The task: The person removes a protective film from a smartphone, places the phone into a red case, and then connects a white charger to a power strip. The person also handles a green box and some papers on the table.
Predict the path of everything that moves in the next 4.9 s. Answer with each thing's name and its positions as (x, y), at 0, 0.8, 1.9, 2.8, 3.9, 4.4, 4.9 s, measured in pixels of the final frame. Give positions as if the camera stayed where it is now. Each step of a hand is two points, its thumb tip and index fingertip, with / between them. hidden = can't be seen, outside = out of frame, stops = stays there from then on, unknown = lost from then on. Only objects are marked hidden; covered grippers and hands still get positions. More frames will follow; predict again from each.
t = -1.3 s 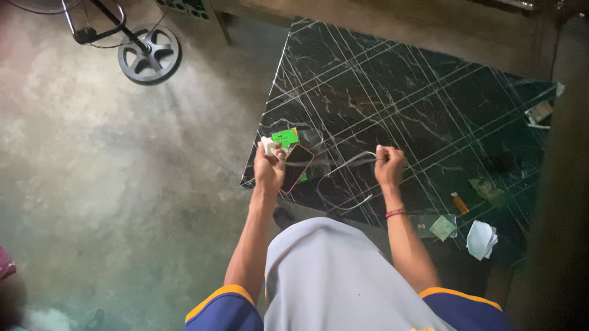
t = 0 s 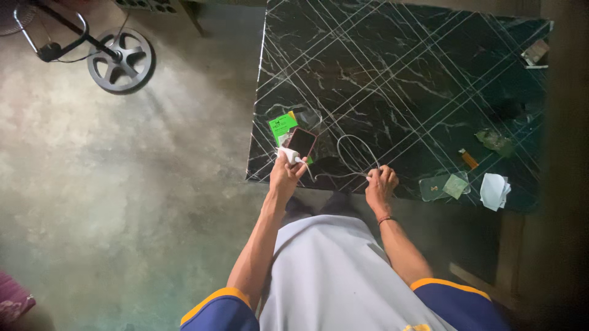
white charger with cable: (291, 156) (283, 138) (141, 205) (129, 96) outside outside outside
left hand: (280, 152)/(291, 151) (278, 140)/(285, 132) (141, 208)/(148, 201) (106, 123)/(107, 117) outside outside outside
right hand: (367, 175)/(368, 171) (322, 120)/(321, 115) (157, 196)/(164, 198) (133, 101)/(133, 95) outside outside outside

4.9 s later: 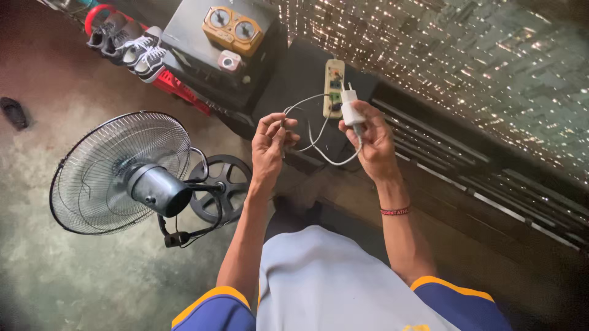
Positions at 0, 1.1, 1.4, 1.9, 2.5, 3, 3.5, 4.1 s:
white charger with cable: (352, 109) (354, 121) (349, 119) (354, 117) (352, 120) (352, 117) (349, 115) (346, 113)
left hand: (282, 128)/(283, 117) (293, 134)/(291, 123) (295, 133)/(291, 121) (303, 128)/(299, 115) (301, 131)/(299, 119) (303, 130)/(300, 118) (301, 123)/(298, 111) (286, 130)/(286, 120)
right hand: (349, 135)/(354, 105) (351, 122)/(355, 115) (346, 120)/(349, 111) (351, 117)/(356, 108) (349, 120)/(354, 110) (348, 118)/(353, 107) (345, 118)/(348, 107) (370, 129)/(366, 116)

